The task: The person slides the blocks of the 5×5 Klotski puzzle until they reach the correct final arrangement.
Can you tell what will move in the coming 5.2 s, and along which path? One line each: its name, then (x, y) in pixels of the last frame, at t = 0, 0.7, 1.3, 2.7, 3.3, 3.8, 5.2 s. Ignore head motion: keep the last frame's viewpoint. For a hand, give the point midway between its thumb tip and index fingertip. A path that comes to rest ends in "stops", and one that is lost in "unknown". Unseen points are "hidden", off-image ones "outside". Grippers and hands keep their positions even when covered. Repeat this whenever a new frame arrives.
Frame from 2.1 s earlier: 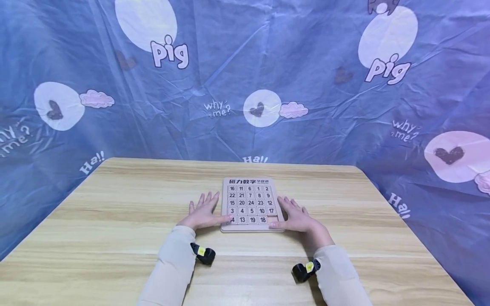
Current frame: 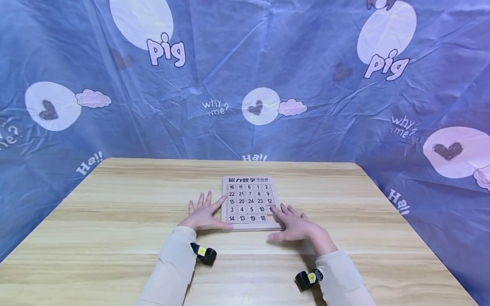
number 3 tile: (232, 209) (232, 209) (232, 210) (242, 210) stops

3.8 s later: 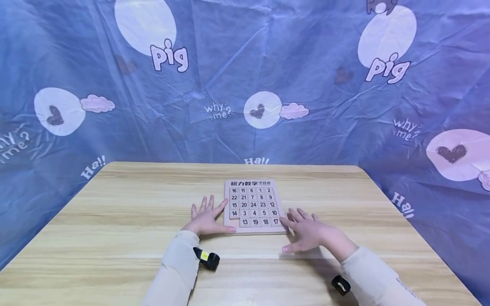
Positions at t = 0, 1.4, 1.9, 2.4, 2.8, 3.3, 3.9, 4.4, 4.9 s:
number 10 tile: (274, 212) hidden hidden (277, 222) hidden hidden hidden hidden hidden
number 14 tile: (234, 213) (234, 213) (234, 213) (234, 213) (234, 213) (235, 214) (244, 214) stops

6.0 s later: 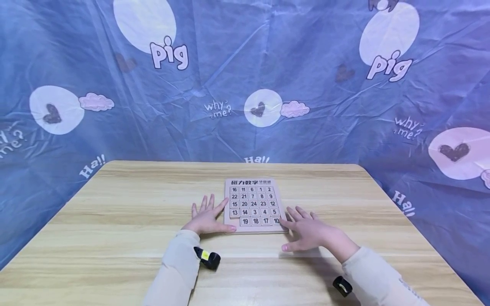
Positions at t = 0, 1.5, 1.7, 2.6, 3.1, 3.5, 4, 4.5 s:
number 10 tile: (276, 221) (266, 220) (266, 220) hidden hidden hidden hidden hidden
number 13 tile: (234, 212) (234, 212) (234, 212) (234, 212) (238, 211) (244, 212) stops
number 19 tile: (246, 221) (246, 221) (246, 221) (246, 221) (246, 221) (246, 221) (231, 219) hidden
right hand: (286, 236) (279, 226) (279, 229) (249, 228) (242, 228) (249, 227) (241, 241) unknown

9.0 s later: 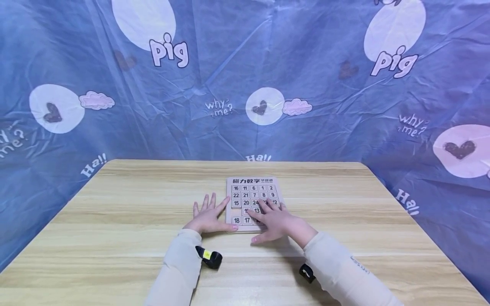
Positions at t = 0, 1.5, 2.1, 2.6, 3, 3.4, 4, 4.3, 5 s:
number 17 tile: (247, 220) (247, 220) (247, 220) (245, 222) (237, 221) stops
number 3 tile: (270, 212) (270, 212) (270, 212) (270, 212) (274, 213) (277, 214) (279, 216) (280, 221) hidden
number 5 tile: (268, 220) (268, 220) (268, 220) (266, 221) (258, 221) (258, 221) (258, 221) (258, 221) hidden
number 10 tile: (258, 220) (258, 220) (258, 220) (255, 222) (248, 222) stops

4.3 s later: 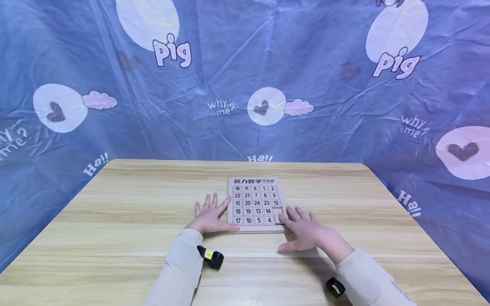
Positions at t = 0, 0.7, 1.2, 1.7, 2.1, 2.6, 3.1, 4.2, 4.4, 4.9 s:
number 3 tile: (279, 218) hidden hidden hidden hidden hidden hidden hidden (270, 220) (269, 220)
number 4 tile: (269, 220) hidden hidden hidden hidden hidden hidden hidden (259, 220) (259, 220)
number 5 tile: (260, 220) hidden hidden hidden hidden hidden hidden hidden (249, 220) (249, 220)
number 10 tile: (249, 220) (249, 220) (249, 220) (249, 220) (249, 220) (249, 220) (249, 220) (240, 220) stops
number 14 tile: (268, 211) (268, 211) (268, 211) (268, 211) (268, 211) (268, 211) (268, 211) (268, 211) (268, 211) (278, 208)
number 19 tile: (248, 212) (248, 212) hidden hidden hidden hidden hidden (258, 211) stops
number 18 tile: (238, 212) (238, 212) (242, 211) (245, 211) stops
right hand: (285, 233) (253, 226) unknown

